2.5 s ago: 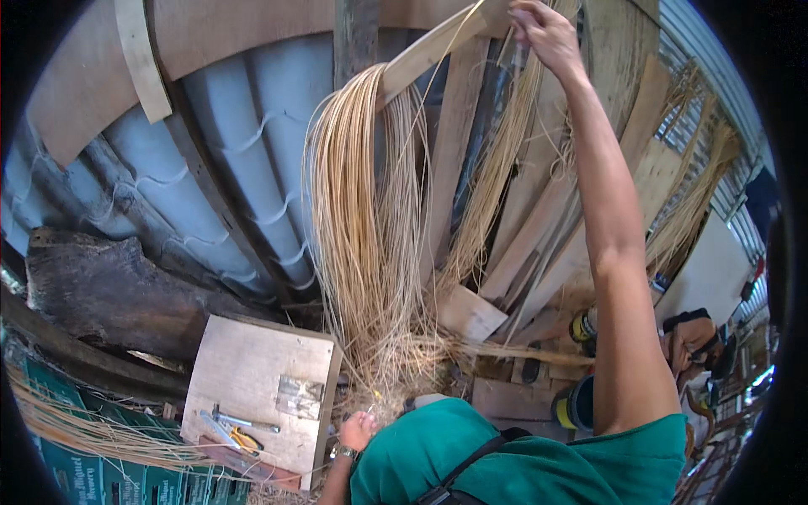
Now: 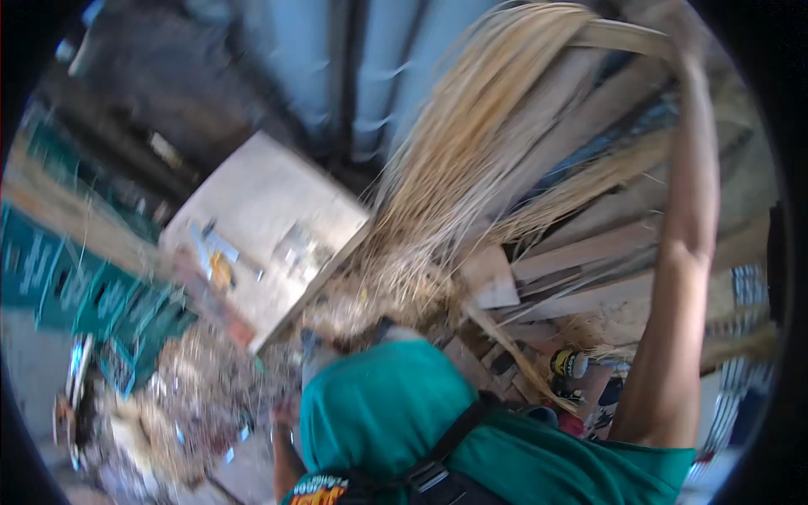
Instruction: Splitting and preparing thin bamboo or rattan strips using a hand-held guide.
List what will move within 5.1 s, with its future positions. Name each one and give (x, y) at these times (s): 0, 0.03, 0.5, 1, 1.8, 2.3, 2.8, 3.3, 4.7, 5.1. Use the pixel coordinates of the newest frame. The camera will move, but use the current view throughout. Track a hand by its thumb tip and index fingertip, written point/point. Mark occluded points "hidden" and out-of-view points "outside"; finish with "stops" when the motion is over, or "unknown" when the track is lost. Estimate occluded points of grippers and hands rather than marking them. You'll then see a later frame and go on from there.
long thin rattan strip: hidden hidden hidden hidden (246, 292) (296, 289) (277, 281) (333, 275) (484, 92) hidden
small knife: hidden hidden hidden hidden (167, 249) (103, 212) hidden hidden hidden hidden
left hand: (296, 410)/(290, 400) (296, 410)/(291, 400) (308, 401)/(302, 395) (282, 408)/(290, 409) (177, 264)/(182, 263) (130, 213)/(128, 222) (335, 289)/(332, 295) (270, 301)/(267, 302) (125, 206)/(115, 186) unknown

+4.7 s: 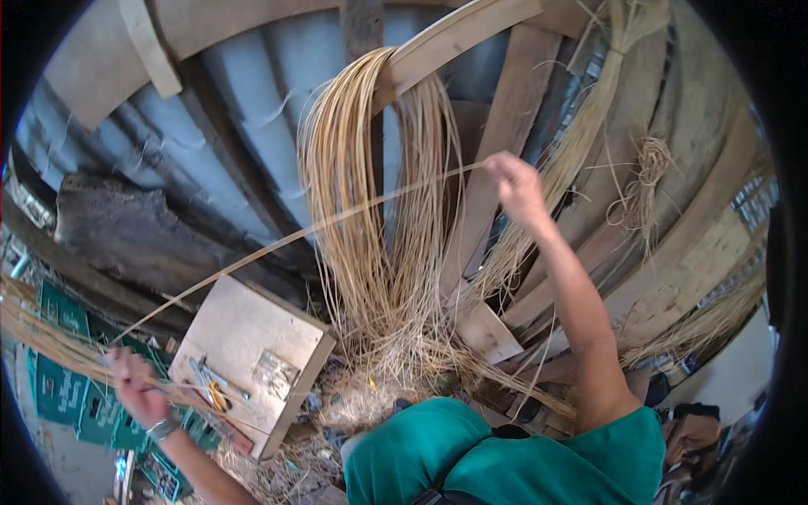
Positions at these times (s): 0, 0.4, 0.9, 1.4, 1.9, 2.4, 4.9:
long thin rattan strip: (309, 230) outside (385, 253) (410, 374) (439, 385) (411, 365) (316, 404)
small knife: hidden hidden hidden hidden (356, 308) (319, 371) hidden
left hand: (125, 367)/(117, 355) (47, 256)/(56, 221) (392, 347)/(392, 353) (381, 331)/(376, 330) (363, 314)/(357, 314) (340, 363)/(335, 358) outside
right hand: (495, 175)/(487, 169) (558, 47)/(551, 55) (440, 297)/(436, 306) (446, 393)/(446, 404) (553, 403)/(558, 394) (489, 417)/(492, 420) (406, 366)/(410, 368)

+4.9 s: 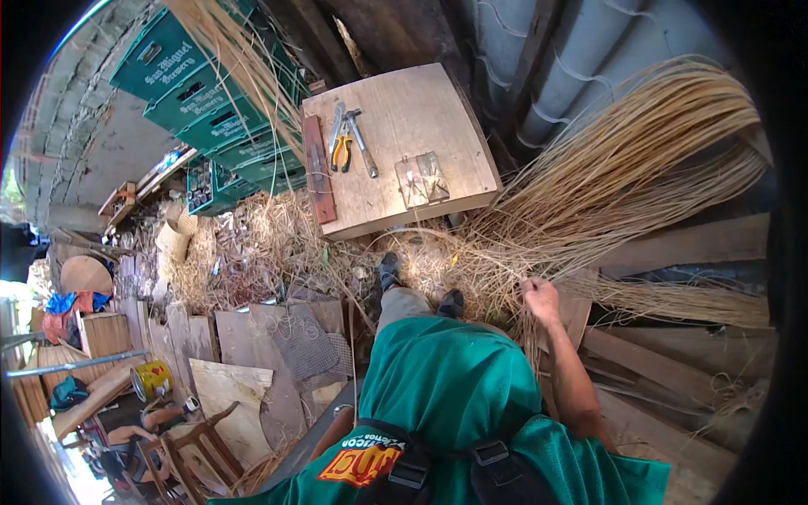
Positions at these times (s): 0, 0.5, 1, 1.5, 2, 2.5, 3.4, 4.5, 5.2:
long thin rattan strip: (423, 231) (423, 44) (392, 59) (365, 47) (367, 52) (410, 85) (418, 175) (407, 155) (406, 147)
small knife: hidden hidden hidden hidden hidden (406, 72) (406, 147) hidden hidden
left hand: (354, 373)/(350, 370) outside outside (369, 175)/(368, 180) (374, 24)/(381, 25) (418, 79)/(419, 85) (415, 157)/(417, 155) (387, 171)/(381, 174) (412, 189)/(405, 190)
right hand: (527, 283)/(526, 287) (540, 317)/(537, 320) (452, 186)/(453, 192) (417, 177)/(416, 178) (438, 203)/(435, 207) (416, 134)/(418, 134) (427, 202)/(426, 206) (430, 214)/(433, 219) (429, 205)/(432, 219)

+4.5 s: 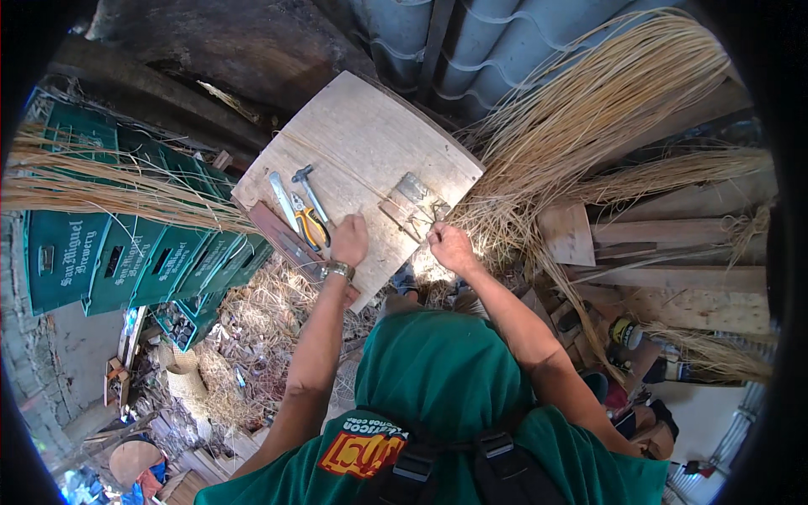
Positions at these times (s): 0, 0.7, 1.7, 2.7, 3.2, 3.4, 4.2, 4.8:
long thin rattan strip: (372, 191) (367, 183) (379, 194) (402, 223) (427, 241) (388, 193) (374, 181) (378, 185)
left hand: (365, 218)/(357, 222) (397, 219)/(389, 223) (389, 218)/(381, 221) (390, 216)/(382, 220) (394, 215)/(388, 216) (398, 214)/(392, 215) (414, 227)/(407, 230) (400, 214)/(392, 219)
right hand: (432, 235)/(435, 236) (425, 226)/(434, 236) (426, 231)/(426, 243) (430, 241)/(428, 237) (516, 339)/(521, 330) (464, 249)/(466, 229) (462, 259)/(462, 265) (450, 249)/(445, 251)

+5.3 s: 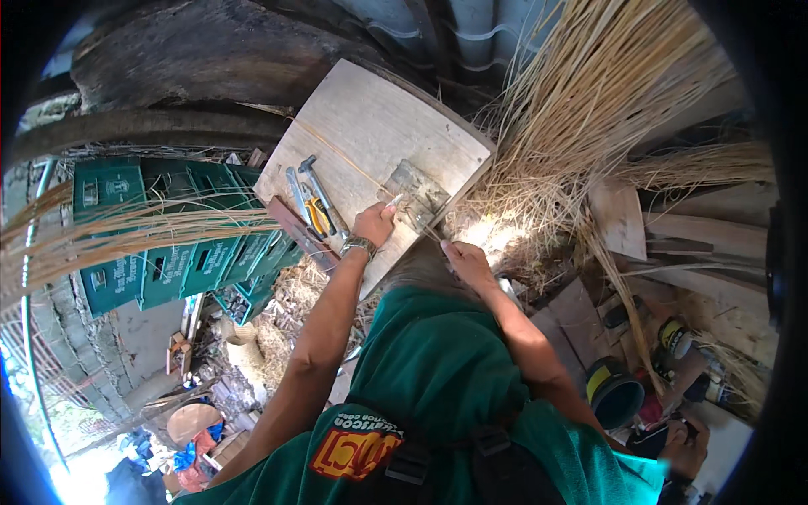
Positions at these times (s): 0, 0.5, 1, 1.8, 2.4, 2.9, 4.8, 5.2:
long thin rattan strip: (366, 174) (371, 183) (426, 232) (426, 229) (424, 227) hidden (543, 286) (593, 230)
left hand: (394, 207)/(389, 218) (388, 208)/(381, 218) (385, 203)/(380, 215) (383, 199)/(378, 207) (390, 200)/(385, 207) (390, 200)/(384, 207) (367, 379)/(357, 380) (371, 363)/(358, 360)
right hand: (447, 246)/(453, 258) (445, 251)/(452, 262) (471, 268)/(474, 275) (489, 287)/(488, 295) (444, 250)/(442, 249) (571, 406)/(575, 405) (567, 297)/(559, 290) (562, 265)/(555, 273)

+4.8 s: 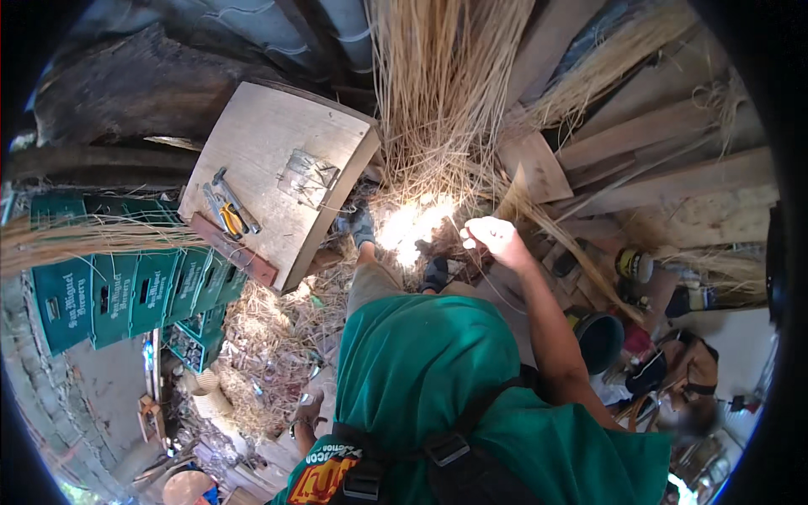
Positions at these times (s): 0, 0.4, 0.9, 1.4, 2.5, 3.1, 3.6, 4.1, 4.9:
long thin rattan strip: (454, 227) (479, 151) (476, 236) (459, 261) (343, 231) (300, 192) (353, 173) hidden (436, 74)
small knife: hidden hidden hidden (373, 248) (309, 219) (201, 154) (183, 122) (174, 136) hidden
left hand: (320, 389)/(313, 395) (318, 370)/(306, 372) (406, 275)/(405, 276) (371, 263)/(366, 269) (314, 226)/(307, 227) (201, 168)/(193, 161) (180, 134)/(172, 133) (176, 143)/(175, 156) (410, 231)/(404, 239)
right hand: (481, 228)/(473, 228) (461, 194)/(459, 207) (541, 202)/(536, 202) (503, 225)/(502, 215) (395, 248)/(393, 247) (456, 240)/(446, 238) (450, 216)/(449, 218) unknown

